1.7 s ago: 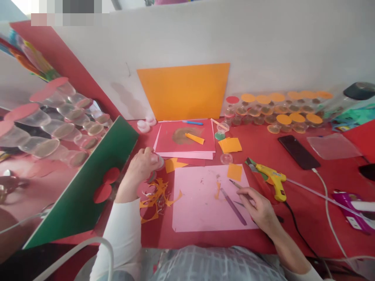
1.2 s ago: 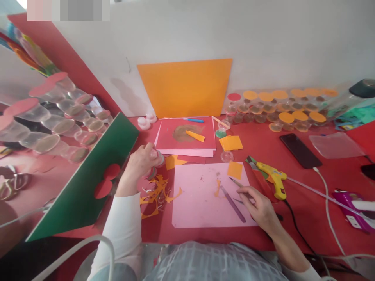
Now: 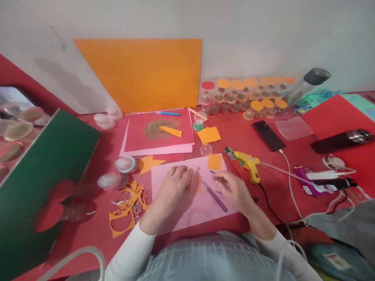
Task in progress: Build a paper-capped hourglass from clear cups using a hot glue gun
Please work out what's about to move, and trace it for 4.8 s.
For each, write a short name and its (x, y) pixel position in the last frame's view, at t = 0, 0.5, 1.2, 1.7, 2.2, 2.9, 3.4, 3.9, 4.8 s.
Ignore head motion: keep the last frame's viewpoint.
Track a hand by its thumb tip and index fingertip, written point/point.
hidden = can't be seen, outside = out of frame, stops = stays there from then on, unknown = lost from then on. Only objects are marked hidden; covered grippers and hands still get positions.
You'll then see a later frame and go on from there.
small clear plastic cup: (192, 179) (178, 181) (181, 179) (187, 178) (187, 180) (188, 183) (188, 183) (188, 187) (186, 180)
left hand: (186, 182)/(194, 174) (178, 181)/(179, 175) (189, 184)/(186, 169) (197, 186)/(192, 168) (196, 188)/(194, 172) (196, 191)/(197, 176) (195, 192)/(197, 177) (194, 197)/(195, 181) (193, 187)/(190, 173)
right hand: (215, 179)/(211, 180) (207, 153)/(206, 147) (201, 169)/(200, 170) (192, 182)/(195, 184) (192, 184)/(194, 185) (189, 190)/(195, 188) (189, 191)/(195, 189) (189, 195)/(196, 195) (188, 188)/(191, 186)

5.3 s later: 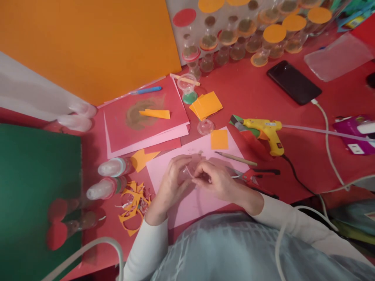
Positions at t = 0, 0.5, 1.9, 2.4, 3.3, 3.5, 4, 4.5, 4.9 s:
left hand: (197, 180)/(193, 161) (199, 180)/(196, 163) (200, 185)/(192, 166) (201, 191)/(196, 170) (198, 188)/(185, 165) (198, 189)/(188, 167) (196, 190)/(188, 168) (197, 190)/(183, 166) (197, 190)/(184, 169)
right hand: (193, 179)/(198, 181) (198, 179)/(202, 183) (188, 187)/(196, 181) (191, 182)/(197, 182) stops

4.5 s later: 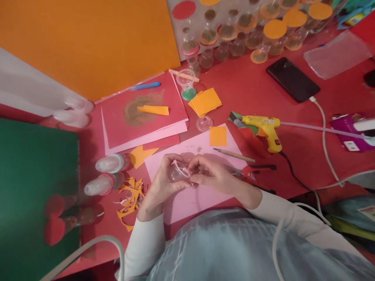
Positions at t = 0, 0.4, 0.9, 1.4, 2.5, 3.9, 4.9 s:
left hand: (195, 186)/(181, 162) (195, 186)/(182, 165) (196, 184)/(183, 168) (196, 183)/(183, 167) (197, 183)/(189, 169) (197, 184)/(187, 170) (196, 185)/(190, 166)
right hand: (187, 179)/(191, 173) (187, 178)/(194, 181) (189, 176)/(194, 177) (188, 177)/(193, 176) (192, 169)/(198, 178) (194, 170)/(197, 174) (194, 171)/(196, 174)

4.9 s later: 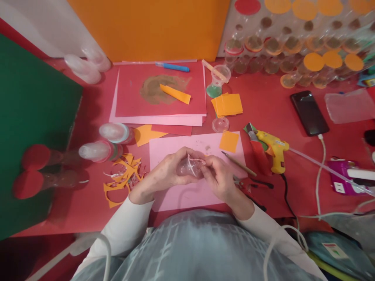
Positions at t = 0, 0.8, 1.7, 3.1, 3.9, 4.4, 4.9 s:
small clear plastic cup: (187, 166) (187, 166) (188, 167) (189, 173) (189, 174) (192, 174) (191, 171)
left hand: (201, 179)/(199, 159) (199, 181)/(199, 155) (200, 179)/(200, 156) (198, 183)/(208, 164) (199, 185)/(209, 163) (204, 193)/(211, 166) (204, 184)/(205, 163)
right hand: (202, 165)/(202, 169) (207, 161)/(206, 165) (198, 173)/(198, 165) (192, 179)/(199, 184) (196, 174)/(202, 186) (196, 176)/(200, 189) (189, 181)/(199, 181)

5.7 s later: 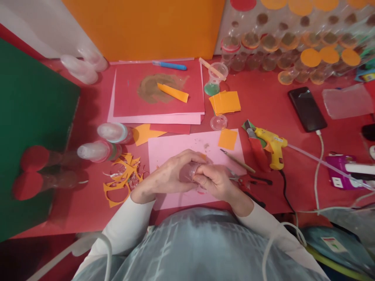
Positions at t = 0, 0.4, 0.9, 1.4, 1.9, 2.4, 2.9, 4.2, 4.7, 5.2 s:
left hand: (199, 183)/(206, 165) (198, 183)/(208, 168) (200, 184)/(208, 159) (201, 185)/(208, 157) (203, 194)/(209, 162) (205, 192)/(208, 162) (203, 179)/(207, 157) (199, 181)/(212, 161) (205, 177)/(210, 156) (205, 183)/(210, 157)
right hand: (194, 176)/(198, 185) (194, 177)/(198, 187) (197, 178)/(196, 180) (189, 175)/(200, 181) (196, 173)/(202, 186) (197, 172)/(201, 186) (191, 177)/(196, 176) (196, 172)/(200, 184) (188, 179)/(198, 174) (191, 178)/(198, 179)

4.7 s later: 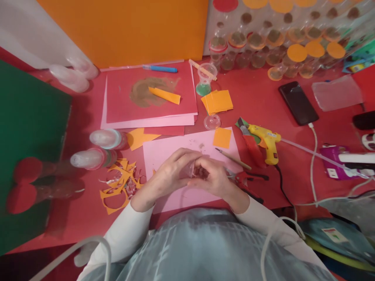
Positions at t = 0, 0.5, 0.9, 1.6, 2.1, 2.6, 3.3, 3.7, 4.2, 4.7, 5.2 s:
small clear plastic cup: (187, 169) (186, 170) (185, 173) (186, 169) (187, 167) (184, 171) (186, 167) (185, 171) (188, 170) (193, 162) (193, 165)
left hand: (201, 178)/(205, 156) (201, 184)/(204, 158) (193, 179)/(205, 161) (198, 178)/(202, 155) (201, 180)/(199, 156) (197, 183)/(200, 161) (196, 178)/(197, 157) (195, 183)/(198, 162) (197, 185)/(197, 158) (191, 171)/(190, 152) (192, 219)/(194, 176)
right hand: (183, 181)/(193, 175) (186, 179)/(194, 180) (188, 175)/(197, 184) (188, 182)/(194, 176) (185, 177)/(194, 178) (188, 174)/(193, 184) (188, 183)/(192, 175) (185, 176)/(192, 182) (196, 169)/(202, 176) (197, 169)/(205, 175) (193, 172)/(198, 177)

